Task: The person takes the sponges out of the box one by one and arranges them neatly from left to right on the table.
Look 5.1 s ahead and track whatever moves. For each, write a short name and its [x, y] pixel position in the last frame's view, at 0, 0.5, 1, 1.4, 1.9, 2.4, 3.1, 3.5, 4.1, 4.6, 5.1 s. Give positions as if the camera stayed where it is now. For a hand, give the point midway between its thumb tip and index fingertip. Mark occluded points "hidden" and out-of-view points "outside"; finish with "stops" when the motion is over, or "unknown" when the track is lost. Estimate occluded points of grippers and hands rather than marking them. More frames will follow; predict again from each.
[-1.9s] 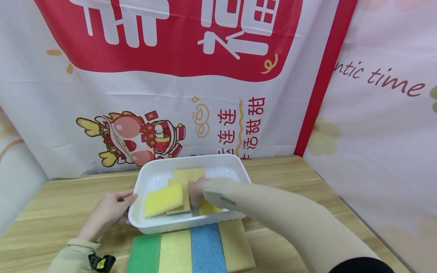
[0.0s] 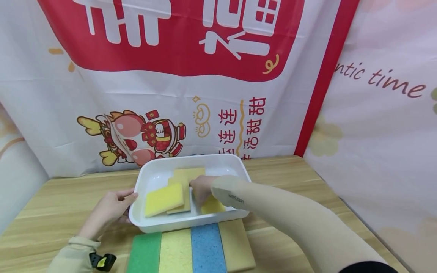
yellow sponge: [212, 203] [211, 202] [213, 198] [221, 191] [232, 182] [238, 186] [247, 199] [251, 201] [257, 205] [263, 215] [268, 223]
right hand: [193, 198] [194, 197] [199, 190] [206, 182] [214, 174] [219, 177] [227, 184] [231, 186] [238, 189] [242, 199] [250, 206]

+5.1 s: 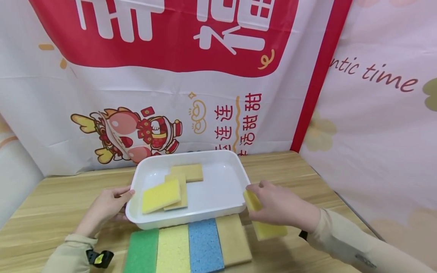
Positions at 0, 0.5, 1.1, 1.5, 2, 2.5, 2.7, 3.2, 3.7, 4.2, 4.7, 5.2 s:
yellow sponge: [264, 218] [267, 225] [269, 239] [266, 238] [262, 235] [261, 235] stops
right hand: [246, 201] [251, 208] [250, 222] [247, 222] [246, 218] [246, 218] [244, 218] [245, 220] [247, 220] [245, 222] stops

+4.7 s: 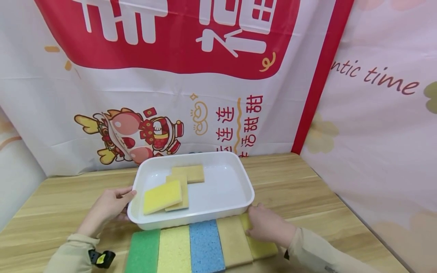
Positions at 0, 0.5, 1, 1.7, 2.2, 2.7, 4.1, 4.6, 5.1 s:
yellow sponge: [259, 237] [259, 238] [259, 237] [258, 238] [257, 237] [247, 232] stops
right hand: [245, 223] [245, 223] [245, 224] [245, 223] [245, 222] [247, 218] [162, 195] [152, 203] [148, 205]

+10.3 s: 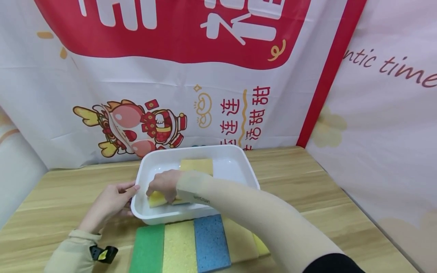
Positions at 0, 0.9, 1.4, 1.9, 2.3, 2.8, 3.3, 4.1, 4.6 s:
yellow sponge: [163, 196] [171, 183] [184, 178] [202, 176] [214, 177] [225, 179] [233, 182] [249, 194] [267, 210]
right hand: [155, 200] [160, 184] [172, 175] [188, 172] [200, 171] [211, 170] [218, 172] [236, 184] [254, 197]

